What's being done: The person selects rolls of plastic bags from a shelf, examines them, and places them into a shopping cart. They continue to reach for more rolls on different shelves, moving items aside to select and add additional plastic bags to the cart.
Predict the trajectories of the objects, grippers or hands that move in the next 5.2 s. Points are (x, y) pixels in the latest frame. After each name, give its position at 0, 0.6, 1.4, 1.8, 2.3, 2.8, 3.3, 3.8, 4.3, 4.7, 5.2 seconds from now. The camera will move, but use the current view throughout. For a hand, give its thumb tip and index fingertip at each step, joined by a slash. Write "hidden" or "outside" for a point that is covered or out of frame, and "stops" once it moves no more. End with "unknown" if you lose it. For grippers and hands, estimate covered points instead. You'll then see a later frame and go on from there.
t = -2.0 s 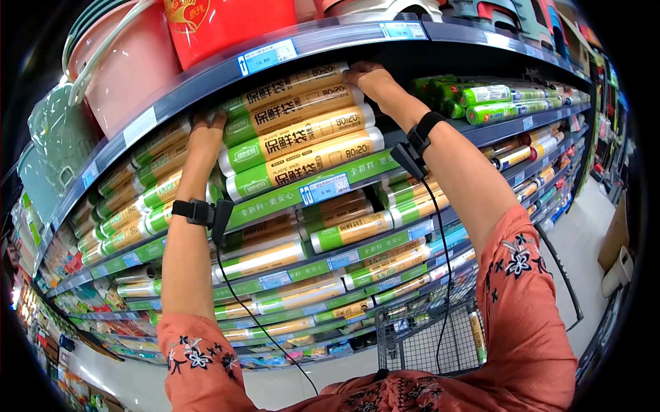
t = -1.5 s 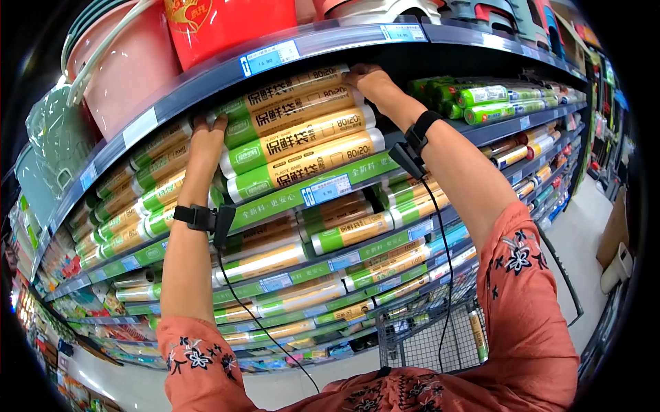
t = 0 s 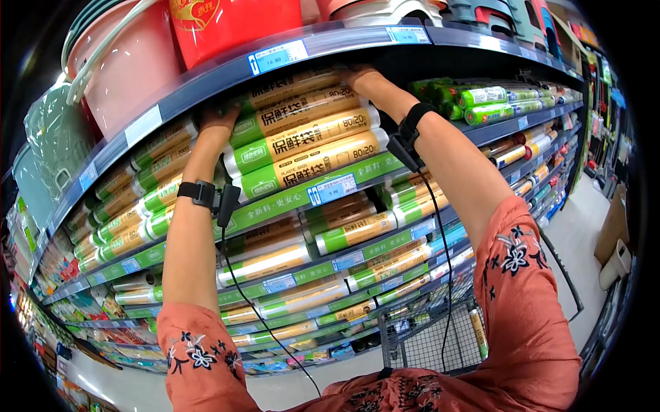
tan and green plastic bag roll: (478, 333) (478, 333) (478, 333) (478, 333) (478, 326) (470, 328) (477, 290) (436, 312) (323, 362) (299, 352) (304, 341)
left hand: (240, 101)/(214, 93) (243, 103)/(232, 99) (411, 325)/(407, 315) (437, 344)/(431, 343) (425, 354)/(421, 354) (418, 364)/(414, 364) (421, 347)/(415, 339) (384, 367)/(365, 337) (238, 386)/(237, 357) (204, 370)/(213, 347) (210, 356)/(220, 334)
right hand: (330, 73)/(339, 69) (337, 74)/(342, 75) (533, 233)/(526, 233) (495, 296)/(494, 299) (477, 332)/(480, 333) (467, 337)/(472, 335) (482, 286)/(474, 289) (448, 315)/(436, 301) (419, 326)/(406, 300) (416, 310)/(392, 302) (423, 306)/(403, 284)

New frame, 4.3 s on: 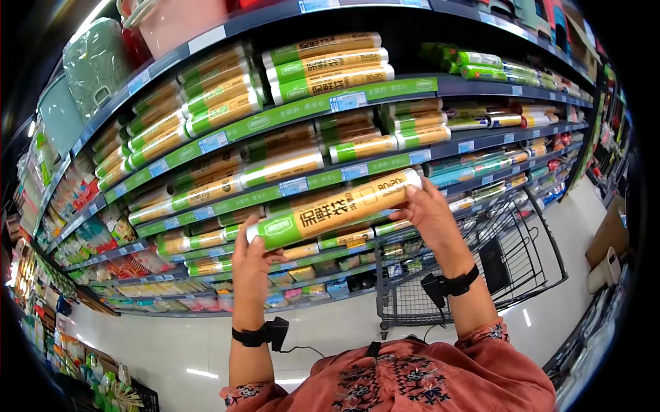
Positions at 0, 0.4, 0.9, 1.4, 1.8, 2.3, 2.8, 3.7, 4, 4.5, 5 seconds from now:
tan and green plastic bag roll: (335, 210) (319, 188) (323, 184) (311, 187) (313, 187) (325, 162) (326, 49) (315, 31) stops
left hand: (257, 236)/(258, 218) (230, 215)/(241, 199) (238, 205)/(248, 192) (228, 211)/(231, 195) (231, 211)/(232, 196) (241, 188)/(242, 177) (254, 65)/(253, 63) (266, 45)/(255, 51) (271, 47)/(256, 48) (273, 50)/(262, 59) (276, 61)/(256, 57)
right hand: (412, 186)/(402, 175) (409, 163)/(390, 164) (413, 162)/(399, 156) (399, 168)/(390, 155) (397, 170)/(392, 163) (413, 153)/(407, 150) (397, 47)/(395, 47) (367, 26)/(368, 25) (367, 29)/(368, 26) (374, 33)/(370, 29) (373, 39)/(377, 27)

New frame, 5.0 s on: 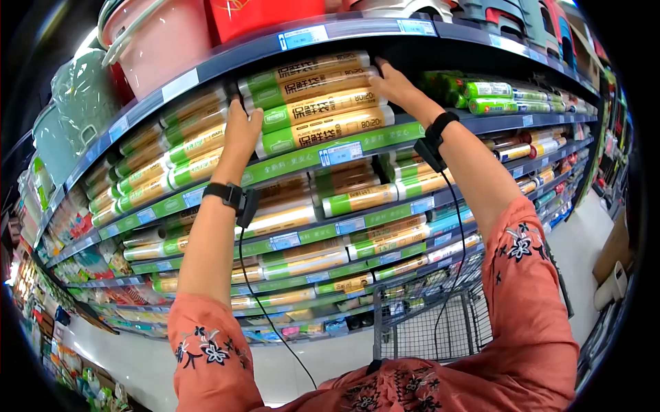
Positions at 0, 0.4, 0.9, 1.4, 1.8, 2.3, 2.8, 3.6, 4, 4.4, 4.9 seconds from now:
left hand: (259, 107)/(239, 100) (303, 287)/(302, 272) (278, 351)/(280, 345) (302, 351)/(304, 347) (232, 189)/(231, 166) (254, 87)/(238, 81) (253, 94)/(239, 87) (280, 203)/(279, 178) (317, 364)/(317, 356) (299, 367)/(297, 360) (353, 372)/(352, 367)
right hand: (370, 76)/(375, 59) (371, 270)/(362, 262) (379, 298)/(374, 296) (394, 301)/(388, 299) (404, 309)/(397, 308) (458, 324)/(453, 323) (442, 322)/(436, 324) (432, 337)/(428, 338) (394, 343)/(392, 344) (368, 351)/(368, 352) (429, 369)/(426, 371)

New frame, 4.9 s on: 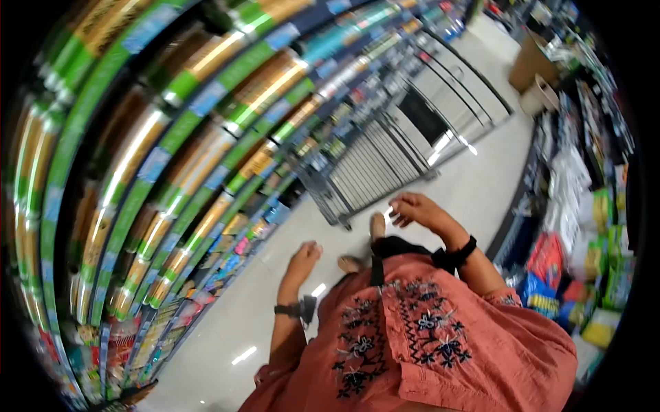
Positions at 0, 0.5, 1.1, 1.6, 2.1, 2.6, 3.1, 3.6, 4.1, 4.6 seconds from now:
wire shopping cart: (390, 139) (390, 139) (401, 127) (402, 137) (400, 143) (399, 152) (398, 148) (394, 150) (404, 140) (412, 134)
left hand: (319, 249)/(315, 243) (335, 225)/(316, 217) (363, 221)/(345, 221) (370, 234)/(353, 227) (321, 300)/(316, 303) (332, 347)/(340, 348) (322, 346)/(328, 346) (318, 338)/(324, 339) (323, 329)/(330, 330) (316, 295)/(322, 298)
right hand: (394, 204)/(391, 208) (437, 181)/(440, 174) (432, 177)/(433, 170) (429, 183)/(430, 174) (405, 202)/(411, 195) (380, 203)/(388, 205) (385, 200)/(392, 202) (381, 207)/(387, 205) (377, 216)/(377, 216) (388, 215)/(390, 210)

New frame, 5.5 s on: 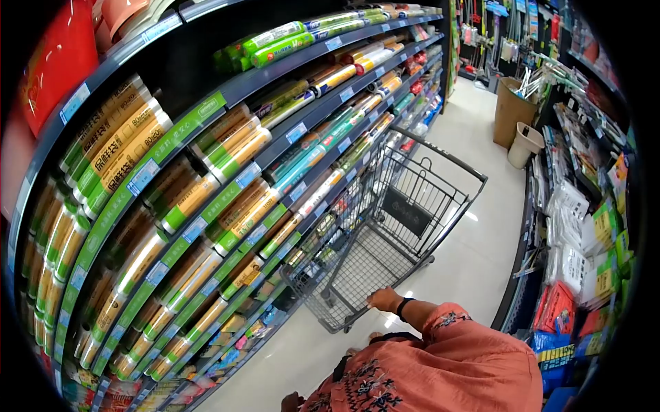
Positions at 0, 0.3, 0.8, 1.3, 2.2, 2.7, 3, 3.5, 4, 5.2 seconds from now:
wire shopping cart: (379, 232) (381, 231) (384, 225) (389, 216) (396, 210) stops
left hand: (298, 383)/(303, 388) (295, 382)/(301, 386) (311, 366)/(316, 371) (311, 322)/(311, 326) (317, 281)/(316, 285) (297, 248)/(295, 250) (266, 201)/(262, 197) (246, 151)/(232, 136) (247, 148)/(235, 135) (247, 153)/(231, 139)
right hand: (369, 307)/(370, 302) (370, 304)/(372, 300) (373, 293)/(375, 290) (382, 280)/(382, 277) (390, 259)/(389, 258) (378, 248)/(379, 247) (344, 206)/(343, 205) (321, 111)/(319, 106) (309, 89)/(315, 84) (311, 80)/(310, 81)

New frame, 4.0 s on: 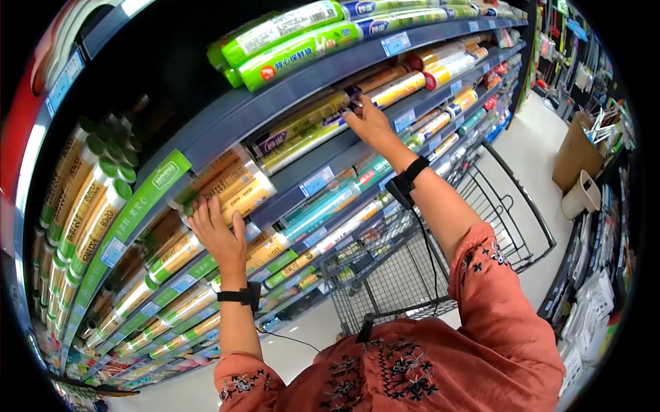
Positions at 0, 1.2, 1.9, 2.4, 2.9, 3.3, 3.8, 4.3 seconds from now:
pair of lime green and blue bag rolls: (304, 132) (309, 136) (310, 138) (309, 137) (342, 155) (392, 191) (422, 243) (433, 254)
left hand: (235, 213)/(217, 197) (236, 216)/(213, 200) (233, 215)/(215, 198) (284, 216)/(273, 197) (322, 192)/(333, 187) (371, 191)/(386, 178) (409, 235)/(418, 236) (431, 256)/(436, 264)
right hand: (344, 114)/(357, 102) (352, 95)/(352, 95) (347, 99)/(355, 102) (340, 104)/(358, 97) (376, 121)/(388, 118) (435, 182)/(433, 180) (430, 265)/(430, 252) (433, 261)/(433, 266)

